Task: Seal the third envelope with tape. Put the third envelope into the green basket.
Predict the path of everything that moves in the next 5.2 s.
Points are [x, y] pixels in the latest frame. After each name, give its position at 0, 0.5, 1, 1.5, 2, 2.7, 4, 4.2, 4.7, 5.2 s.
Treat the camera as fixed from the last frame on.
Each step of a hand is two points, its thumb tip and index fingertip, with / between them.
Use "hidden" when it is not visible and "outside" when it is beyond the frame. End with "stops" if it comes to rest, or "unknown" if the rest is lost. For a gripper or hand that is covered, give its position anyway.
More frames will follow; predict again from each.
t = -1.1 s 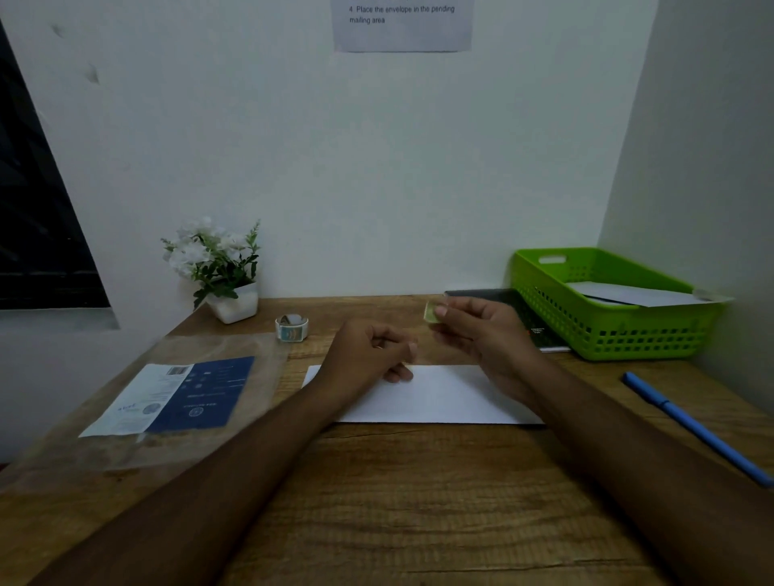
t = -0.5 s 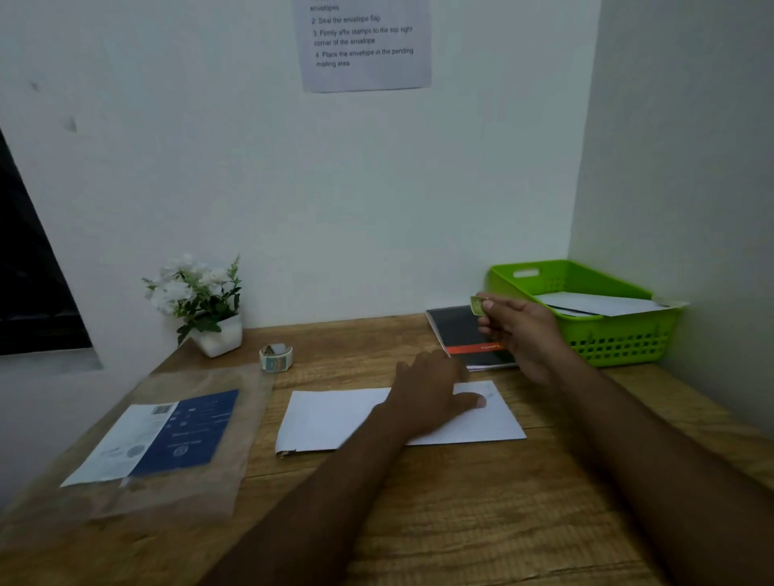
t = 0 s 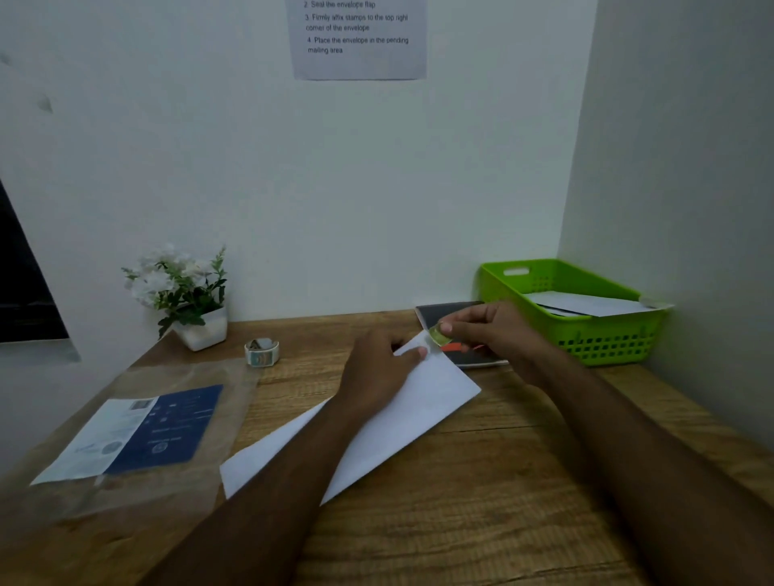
white envelope: [366, 417] [355, 419] [357, 423] [358, 424] [349, 427] [348, 436] [385, 308] [399, 293] [414, 258] [593, 252]
small yellow-green piece of tape: [439, 336] [417, 354] [418, 356] [419, 358] [413, 358] [416, 362] [465, 303] [466, 300] [475, 304] [650, 297]
left hand: [426, 344]/[423, 347] [401, 341]/[413, 339] [411, 342]/[418, 343] [420, 341]/[422, 347] [404, 342]/[412, 360] [398, 350]/[407, 326] [438, 342]/[407, 303] [428, 346]/[398, 303] [436, 350]/[411, 285] [596, 331]/[562, 272]
right hand: [441, 328]/[439, 326] [417, 348]/[426, 342] [417, 348]/[424, 344] [413, 349]/[421, 347] [413, 361]/[416, 353] [411, 360]/[414, 356] [466, 300]/[455, 303] [455, 305]/[452, 299] [477, 298]/[463, 291] [658, 290]/[656, 263]

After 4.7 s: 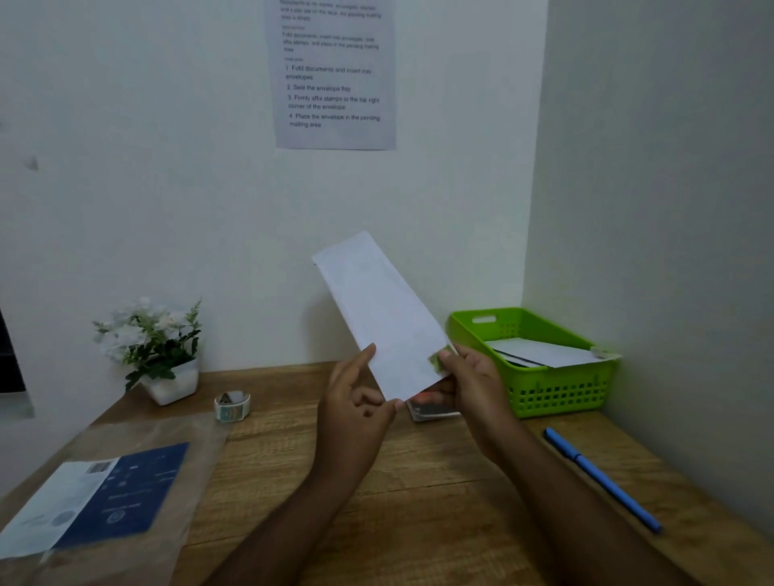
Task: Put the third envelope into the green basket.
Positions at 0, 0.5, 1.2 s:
white envelope: [383, 315] [544, 310] [553, 351]
small yellow-green piece of tape: [441, 359] [598, 352] hidden
left hand: [404, 404]/[380, 342] [553, 385]/[521, 327] [554, 368]/[529, 349]
right hand: [443, 353]/[430, 346] [604, 346]/[600, 321] [606, 336]/[615, 338]

